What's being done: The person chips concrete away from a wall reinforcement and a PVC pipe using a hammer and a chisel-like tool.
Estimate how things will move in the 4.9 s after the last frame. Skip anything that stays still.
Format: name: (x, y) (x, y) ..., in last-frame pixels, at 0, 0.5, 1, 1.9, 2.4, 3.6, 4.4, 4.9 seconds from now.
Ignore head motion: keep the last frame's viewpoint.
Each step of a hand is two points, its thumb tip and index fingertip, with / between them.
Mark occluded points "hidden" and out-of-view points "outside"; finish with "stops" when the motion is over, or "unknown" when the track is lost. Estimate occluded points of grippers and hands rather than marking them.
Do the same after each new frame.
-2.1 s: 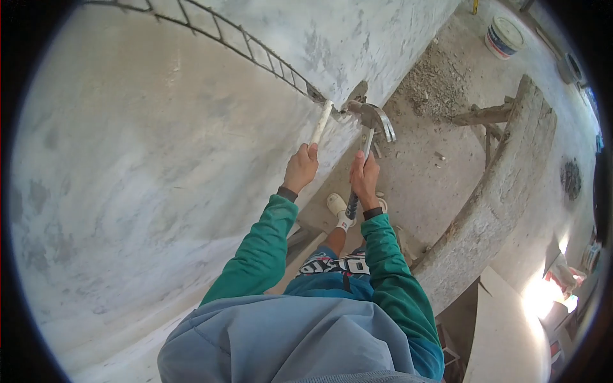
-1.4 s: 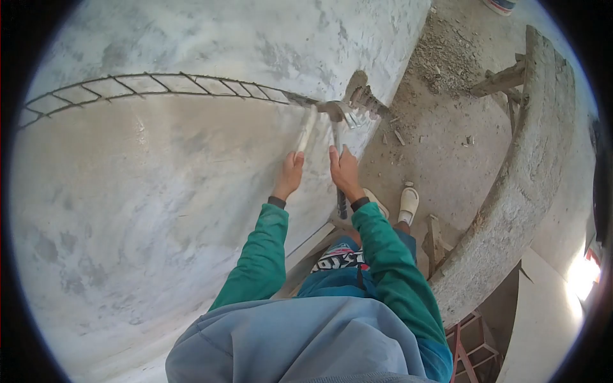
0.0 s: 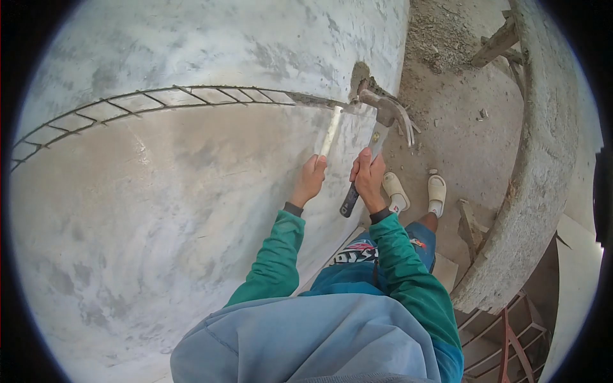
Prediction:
claw hammer with dark grip: (374, 148) (353, 148) (372, 147) (384, 147) (374, 152) (367, 130) (375, 142) (371, 131)
white pipe-handled chisel tool: (329, 137) (324, 132) (329, 133) (334, 140) (331, 133) (331, 131) (329, 126) (334, 124)
left hand: (323, 156)/(323, 165) (322, 149)/(325, 162) (324, 150)/(325, 163) (327, 158)/(330, 171) (328, 150)/(330, 162) (331, 148)/(342, 155) (327, 142)/(340, 150) (335, 146)/(349, 154)
right hand: (367, 147)/(360, 155) (353, 141)/(354, 147) (369, 141)/(365, 153) (380, 140)/(374, 153) (374, 146)/(363, 152) (360, 141)/(365, 142) (365, 148)/(372, 146) (356, 136)/(363, 134)

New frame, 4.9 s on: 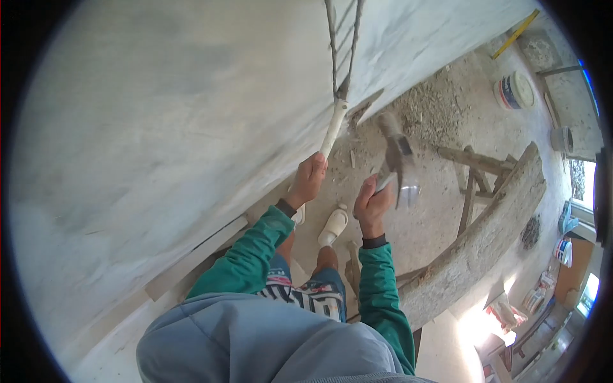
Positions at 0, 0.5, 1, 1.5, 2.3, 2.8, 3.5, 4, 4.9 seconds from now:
claw hammer with dark grip: (382, 183) (375, 194) (375, 187) (390, 193) (375, 189) (360, 178) (386, 189) (376, 186) (387, 193)
white pipe-handled chisel tool: (331, 134) (333, 137) (336, 158) (335, 145) (340, 146) (325, 143) (347, 145) (337, 144) (336, 144)
left hand: (319, 158)/(322, 174) (323, 154)/(321, 166) (326, 179)/(321, 176) (325, 169)/(318, 155) (336, 171)/(322, 156) (321, 162)/(310, 152) (343, 173)/(329, 162) (331, 167)/(324, 158) (325, 175)/(314, 160)
right hand: (366, 176)/(368, 176) (360, 183)/(358, 183) (364, 186)/(359, 188) (380, 193)/(360, 195) (371, 182)/(351, 188) (362, 172)/(347, 180) (389, 190)/(365, 197) (375, 179)/(357, 187) (386, 189)/(365, 196)

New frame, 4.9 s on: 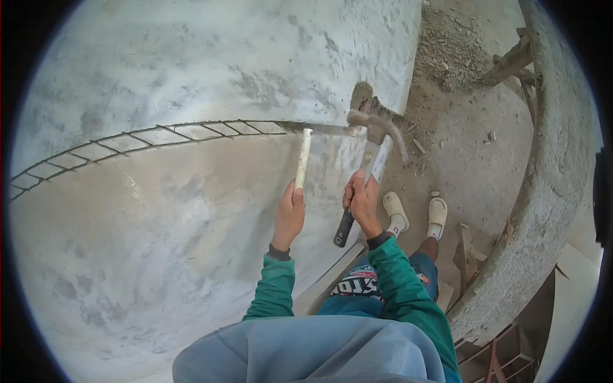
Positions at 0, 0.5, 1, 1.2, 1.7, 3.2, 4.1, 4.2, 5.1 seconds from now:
claw hammer with dark grip: (367, 172) (364, 175) (373, 185) (374, 181) (356, 181) (383, 178) (365, 174) (369, 158) (395, 176)
white pipe-handled chisel tool: (302, 165) (314, 166) (333, 157) (330, 158) (324, 162) (347, 160) (340, 155) (336, 152) (358, 171)
left hand: (299, 189)/(301, 182) (304, 190)/(306, 184) (327, 173)/(326, 168) (325, 176)/(326, 174) (319, 176)/(330, 182) (350, 181)/(349, 177) (344, 173)/(346, 173) (343, 172)/(346, 172) (356, 190)/(358, 189)
right hand: (356, 171)/(351, 185) (362, 170)/(355, 183) (372, 179)/(364, 191) (370, 179)/(362, 189) (350, 180)/(352, 187) (375, 188)/(379, 185) (356, 183)/(363, 178) (361, 163)/(368, 165) (387, 180)/(393, 192)

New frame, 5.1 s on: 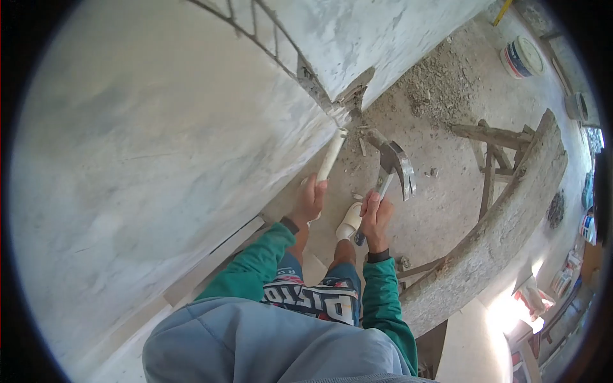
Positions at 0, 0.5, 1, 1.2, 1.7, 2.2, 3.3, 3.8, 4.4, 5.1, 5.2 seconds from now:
claw hammer with dark grip: (381, 189) (367, 187) (378, 174) (383, 184) (375, 178) (353, 165) (348, 183) (340, 175) (339, 175) (314, 230) (313, 230)
white pipe-handled chisel tool: (329, 160) (311, 136) (343, 154) (343, 154) (324, 143) (292, 148) (299, 171) (296, 165) (297, 174) (303, 161) (316, 146)
left hand: (321, 181)/(319, 180) (311, 158)/(306, 159) (335, 165)/(345, 178) (330, 172)/(335, 176) (313, 169)/(312, 158) (291, 177)/(287, 162) (298, 195)/(291, 180) (298, 187)/(290, 173) (290, 198)/(284, 180) (279, 172)/(293, 152) (290, 153)/(302, 138)
right hand: (375, 191)/(367, 202) (355, 188)/(352, 183) (369, 172)/(366, 178) (375, 183)/(370, 189) (367, 182)/(365, 180) (348, 173)/(352, 167) (349, 192)/(341, 182) (331, 181)/(330, 172) (336, 182)/(331, 174) (317, 227)/(315, 218) (316, 230)/(315, 220)

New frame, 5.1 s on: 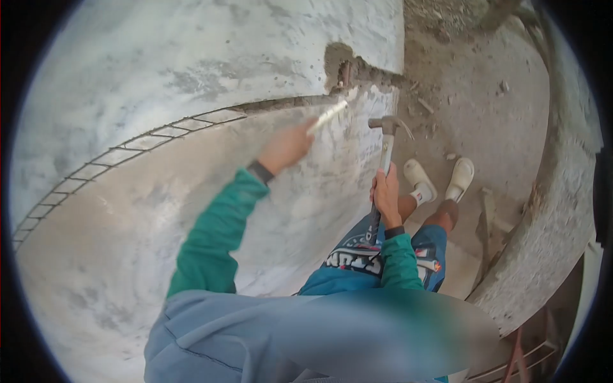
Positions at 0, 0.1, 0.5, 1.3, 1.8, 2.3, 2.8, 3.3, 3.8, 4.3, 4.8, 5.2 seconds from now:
claw hammer with dark grip: (383, 172) (381, 172) (372, 161) (361, 157) (381, 161) (403, 159) (418, 153) (397, 158) (379, 164) (345, 156) (344, 149) (362, 163)
white pipe-handled chisel tool: (323, 119) (320, 102) (316, 96) (324, 97) (326, 97) (328, 97) (331, 97) (338, 103) (321, 99) (322, 97) (327, 101) (325, 103)
left hand: (309, 136)/(313, 117) (301, 118)/(307, 105) (295, 94)/(294, 94) (305, 89)/(307, 90) (311, 87)/(312, 88) (311, 89)/(312, 89) (312, 87)/(313, 88) (323, 91)/(326, 91) (301, 95)/(311, 92) (298, 89)/(309, 89) (310, 90)/(320, 93) (306, 97)/(322, 96)
right hand: (381, 167)/(381, 162) (380, 170)/(382, 164) (371, 158)/(374, 150) (359, 153)/(360, 153) (382, 150)/(375, 153) (401, 150)/(391, 152) (414, 145)/(402, 144) (403, 148)/(393, 153) (385, 153)/(375, 159) (358, 147)/(350, 151) (344, 139)/(340, 146) (365, 154)/(358, 162)

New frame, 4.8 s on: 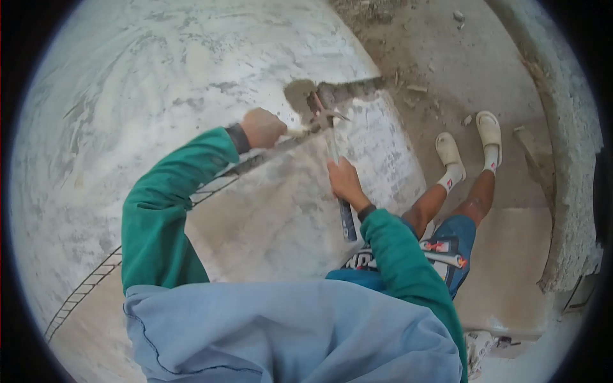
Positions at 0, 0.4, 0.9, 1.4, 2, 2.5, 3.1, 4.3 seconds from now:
claw hammer with dark grip: (337, 167) (352, 170) (342, 177) (340, 170) (335, 175) (342, 170) (382, 150) (297, 148)
white pipe-handled chisel tool: (292, 133) (288, 135) (286, 135) (288, 135) (290, 133) (292, 134) (325, 180) (300, 164)
left hand: (272, 132)/(283, 130) (269, 139)/(283, 131) (262, 141)/(279, 132) (262, 139)/(280, 131) (268, 135)/(278, 132) (274, 138)/(277, 139) (336, 200)/(334, 194) (314, 177)/(307, 174)
right hand: (331, 157)/(334, 165) (348, 159)/(349, 171) (332, 170)/(331, 176) (338, 158)/(338, 165) (345, 158)/(338, 169) (336, 156)/(337, 170) (374, 147)/(384, 162) (293, 163)/(304, 152)

